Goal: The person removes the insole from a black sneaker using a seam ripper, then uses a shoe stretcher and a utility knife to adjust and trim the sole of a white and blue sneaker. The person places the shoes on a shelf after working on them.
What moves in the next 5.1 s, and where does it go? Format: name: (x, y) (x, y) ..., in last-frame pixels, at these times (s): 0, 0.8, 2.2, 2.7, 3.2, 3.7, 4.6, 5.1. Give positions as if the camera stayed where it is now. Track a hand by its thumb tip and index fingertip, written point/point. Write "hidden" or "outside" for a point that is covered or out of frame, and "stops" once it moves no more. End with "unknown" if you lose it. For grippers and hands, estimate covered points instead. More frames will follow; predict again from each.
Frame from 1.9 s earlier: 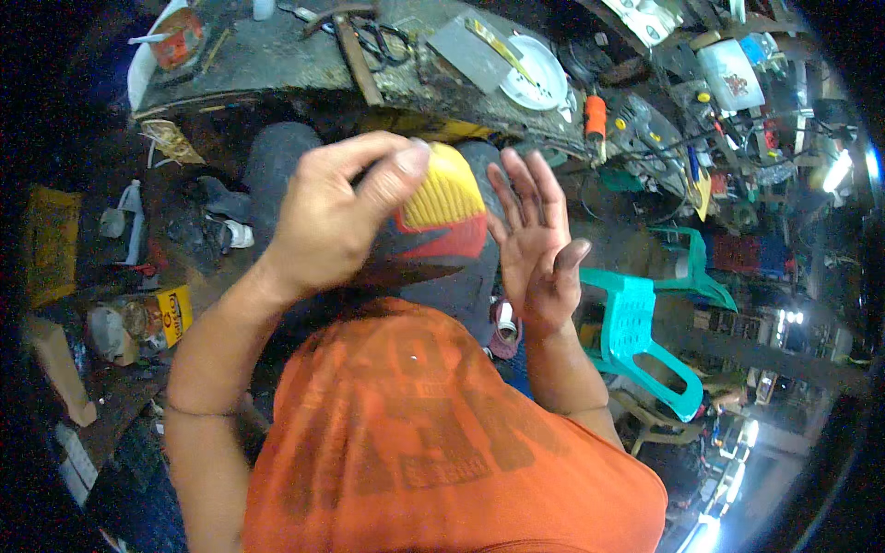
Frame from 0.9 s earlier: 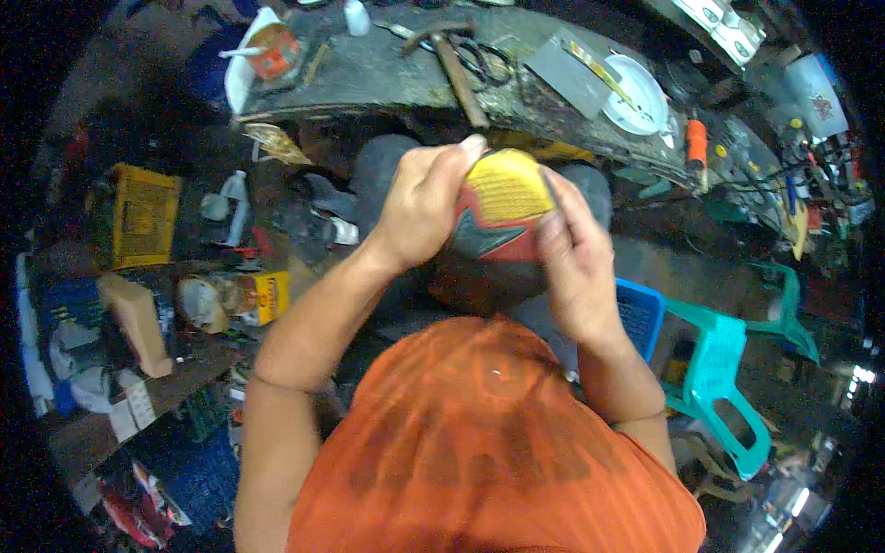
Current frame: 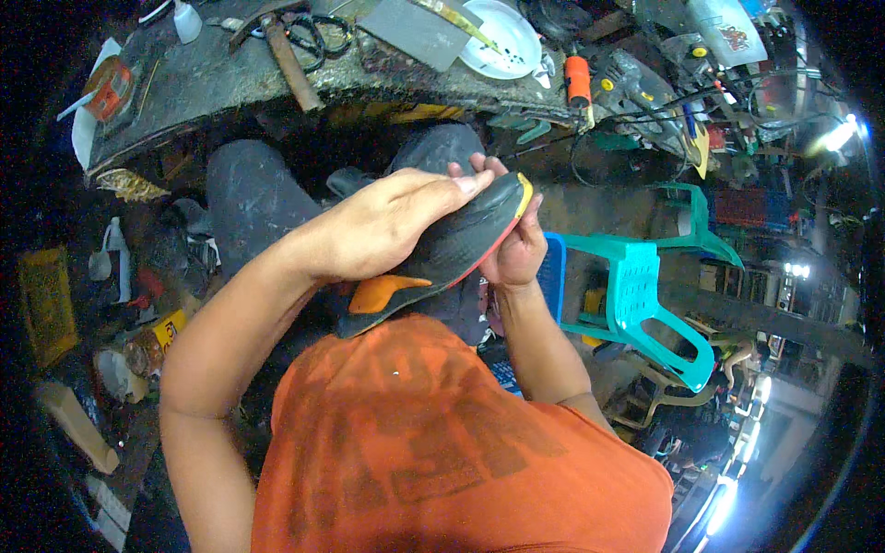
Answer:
black sneaker with orange side patch and white label: (436, 256) (420, 248) (251, 235) (282, 231) (280, 246) (284, 234) (238, 255) (244, 246)
green plastic shoe last: hidden hidden hidden hidden (331, 334) (284, 297) (223, 239) (235, 228)
left hand: (471, 185)/(490, 198) (515, 338)/(472, 206) (87, 205)/(116, 153) (99, 211)/(150, 169) (130, 233)/(173, 180) (149, 350)/(145, 164) (145, 199)/(176, 148) (203, 239)/(192, 136)
right hand: (543, 192)/(486, 153) (547, 222)/(467, 176) (416, 248)/(384, 198) (386, 247)/(338, 212) (454, 186)/(356, 185) (291, 271)/(310, 108) (530, 44)/(526, 36) (630, 52)/(616, 31)

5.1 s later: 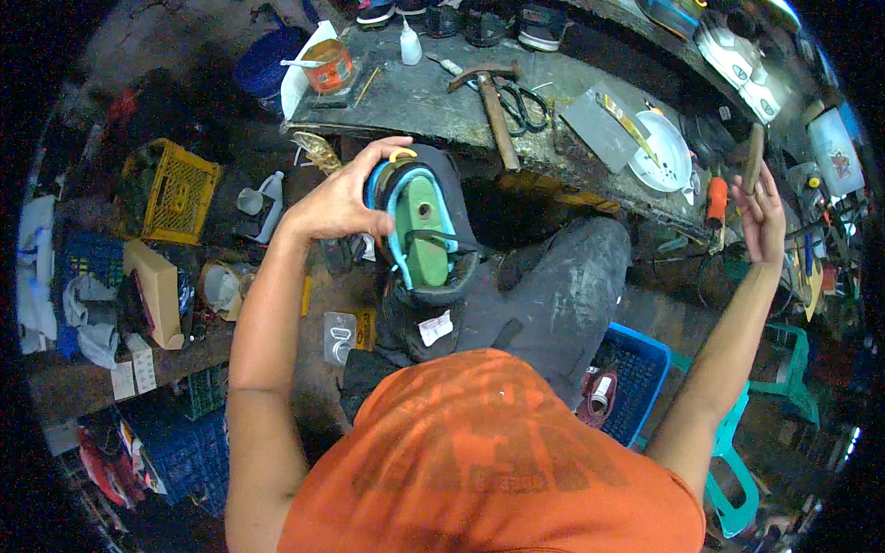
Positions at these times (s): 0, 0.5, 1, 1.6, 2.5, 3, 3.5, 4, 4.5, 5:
black sneaker with orange side patch and white label: (426, 249) (414, 256) (404, 252) (487, 301) (463, 261) (417, 245) (406, 272) (415, 253) (334, 266) (373, 284)
green plastic shoe last: (425, 232) (405, 243) (394, 248) (528, 300) (645, 348) hidden hidden hidden hidden hidden
wooden-handled metal prying tool: (752, 159) (492, 214) (444, 202) hidden hidden hidden hidden hidden hidden (499, 214)
left hand: (398, 227)/(410, 147) (427, 307)/(346, 154) (373, 182)/(385, 124) (492, 298)/(482, 238) (472, 224)/(488, 186) (365, 172)/(379, 155) (343, 236)/(341, 187) (369, 309)/(342, 247) (314, 327)/(281, 302) (323, 349)/(307, 309)
right hand: (758, 181)/(751, 157) (505, 235)/(500, 202) (443, 216)/(458, 203) (476, 317)/(515, 288) (687, 394)/(676, 389) (613, 226)/(601, 229) (587, 189)/(583, 197) (607, 257)/(606, 254) (578, 222)/(576, 217) (466, 214)/(450, 196)

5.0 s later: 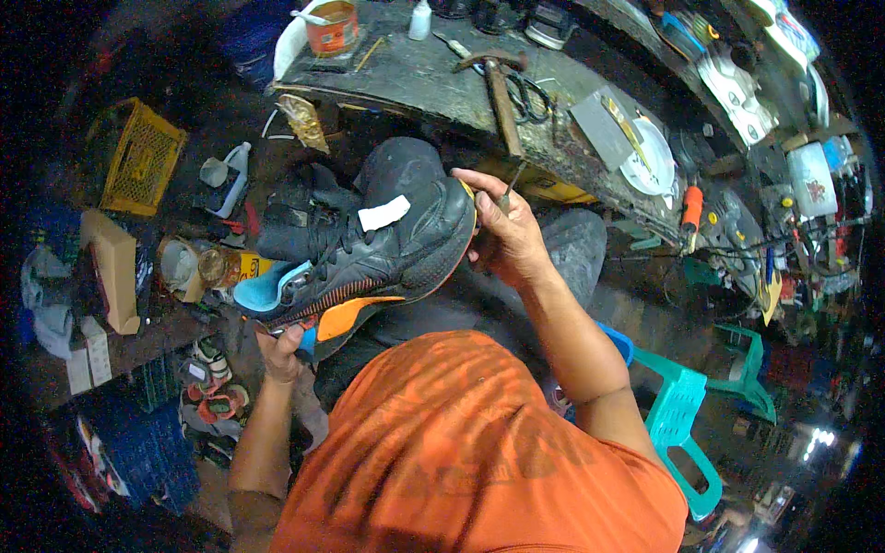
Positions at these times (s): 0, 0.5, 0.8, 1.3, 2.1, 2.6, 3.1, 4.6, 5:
black sneaker with orange side patch and white label: (359, 263) (385, 273) (373, 271) (357, 281) (375, 297) (380, 297) (381, 298) hidden hidden
wooden-handled metal prying tool: (506, 198) (519, 217) (506, 209) (477, 226) (503, 257) (515, 256) (508, 245) hidden (471, 246)
left hand: (296, 333)/(277, 289) (295, 313)/(314, 309) (286, 317)/(303, 308) (278, 335)/(285, 305) (279, 351)/(280, 321) (295, 350)/(280, 308) (296, 344)/(291, 305) (220, 392)/(213, 419) (301, 265)/(300, 266)
right hand: (477, 194)/(453, 175) (490, 208)/(476, 199) (472, 210)/(460, 186) (435, 277)/(431, 188) (491, 327)/(463, 201) (482, 304)/(477, 221) (499, 250)/(473, 228) (422, 207)/(424, 195) (445, 249)/(457, 251)

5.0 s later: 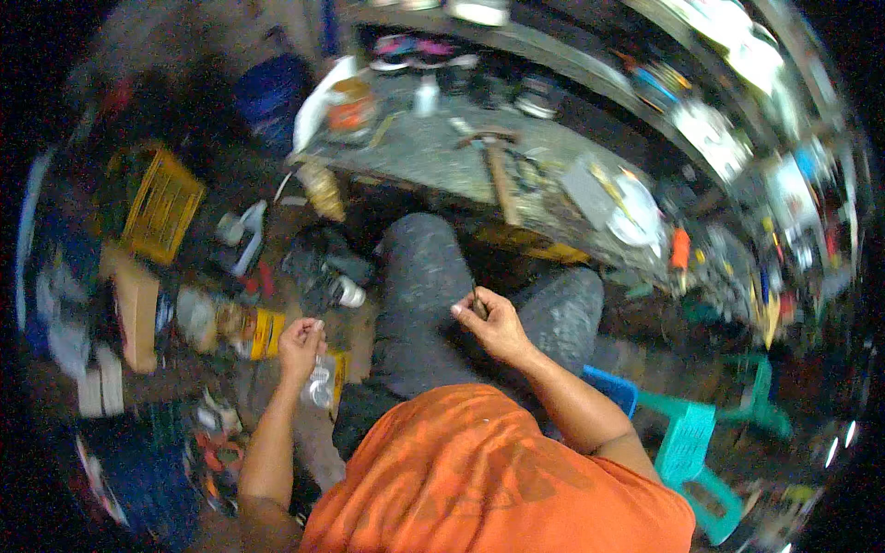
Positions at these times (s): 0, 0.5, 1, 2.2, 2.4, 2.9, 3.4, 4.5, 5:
black sneaker with orange side patch: (658, 83) (658, 83) (653, 70) (465, 297) (462, 303) (472, 340) (468, 353) (467, 344) (476, 345)
green plastic shoe last: hidden hidden hidden hidden hidden (391, 379) (406, 389) (415, 298) (420, 297)
wooden-handled metal prying tool: (478, 306) (556, 335) (564, 342) (588, 300) (591, 315) (602, 350) (584, 355) (578, 320) (586, 334)
left hand: (320, 323)/(319, 325) (565, 139)/(552, 119) (659, 102)/(621, 39) (357, 345)/(376, 311) (391, 354)/(402, 323) (361, 328)/(352, 300) (380, 350)/(382, 339) (397, 352)/(395, 331) (392, 352)/(395, 326)
right hand: (455, 309)/(465, 311) (542, 326)/(547, 327) (551, 325)/(554, 332) (595, 297)/(551, 261) (591, 301)/(550, 273) (571, 364)/(569, 309) (543, 358)/(556, 324) (578, 316)/(548, 305) (573, 345)/(558, 310)

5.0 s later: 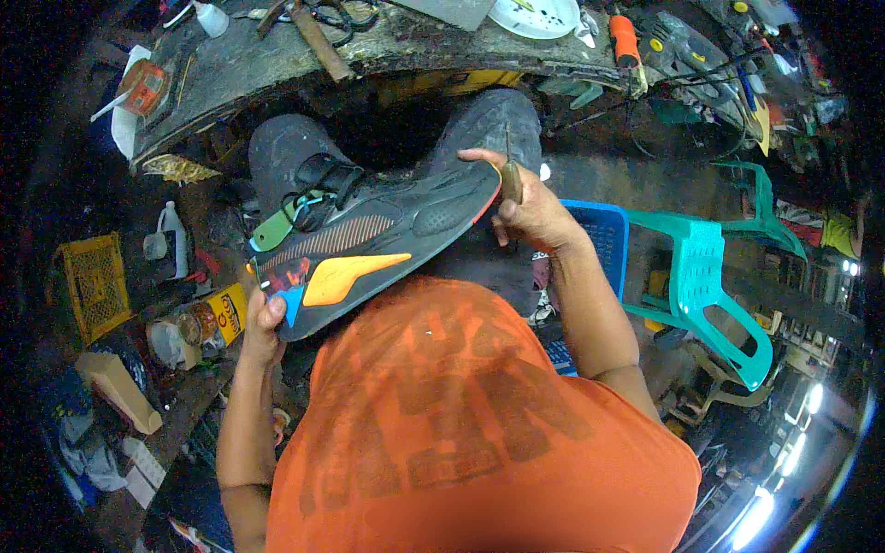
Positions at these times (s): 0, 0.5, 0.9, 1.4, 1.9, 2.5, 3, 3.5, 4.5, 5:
black sneaker with orange side patch: (366, 246) (380, 251) (393, 244) (385, 242) (344, 294) (367, 325) (394, 339) (339, 278) (262, 294) (291, 264)
green plastic shoe last: (274, 228) (285, 232) (274, 258) hidden hidden hidden hidden hidden hidden (371, 185)
wooden-handled metal prying tool: (510, 177) (521, 183) (545, 189) (543, 196) (449, 273) (472, 307) (494, 316) (419, 178) (419, 222) (451, 235)
left hand: (283, 300)/(292, 258) (304, 309)/(298, 261) (308, 318)/(313, 281) (329, 313)/(300, 260) (414, 373)/(337, 117) (434, 375)/(385, 153) (450, 386)/(407, 169) (429, 355)/(304, 133) (106, 319)/(123, 244) (139, 237)/(171, 224)
right hand: (492, 201)/(464, 156) (483, 213)/(478, 153) (519, 266)/(483, 136) (516, 304)/(450, 153) (413, 382)/(358, 250) (437, 417)/(381, 298) (450, 415)/(409, 325) (368, 257)/(347, 208) (408, 208)/(367, 234) (439, 178)/(395, 207)

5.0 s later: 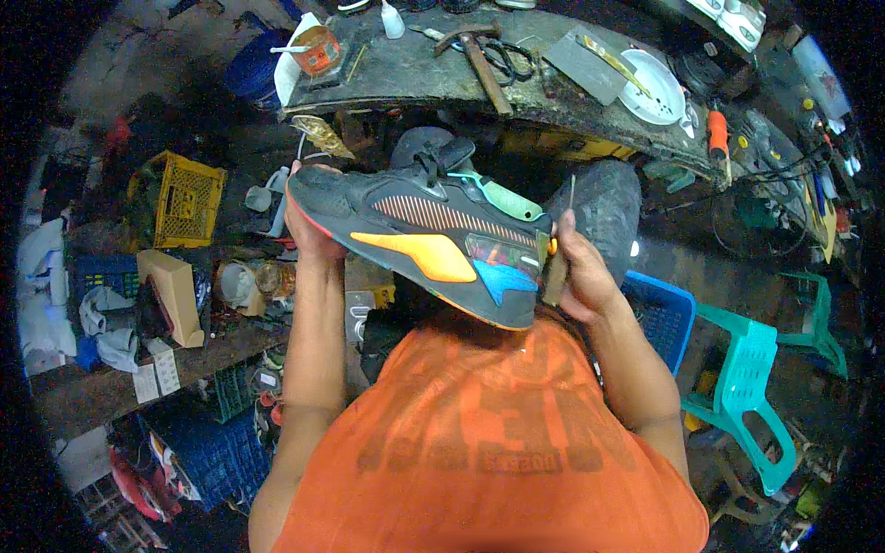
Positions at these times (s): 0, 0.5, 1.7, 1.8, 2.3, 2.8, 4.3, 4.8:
black sneaker with orange side patch: (422, 242) (462, 240) (391, 206) (398, 206) (446, 218) (506, 224) (491, 176) (408, 211)
green plastic shoe last: (509, 202) (486, 153) (390, 226) (396, 227) (461, 232) (526, 239) (605, 215) (651, 246)
wooden-handled metal prying tool: (559, 263) (596, 220) (458, 190) (454, 196) (489, 192) hidden hidden hidden
left hand: (285, 166)/(320, 170) (346, 189)/(414, 168) (361, 181)/(392, 134) (364, 182)/(394, 134) (464, 206)/(444, 135) (511, 212)/(498, 173) (526, 181)/(525, 152) (378, 145)/(386, 128)
right hand: (562, 213)/(519, 228) (591, 168)/(546, 153) (459, 202)/(469, 176) (457, 213)/(474, 190) (454, 250)/(500, 187) (510, 256)/(538, 219) (648, 259)/(635, 250) (661, 279)/(651, 282)

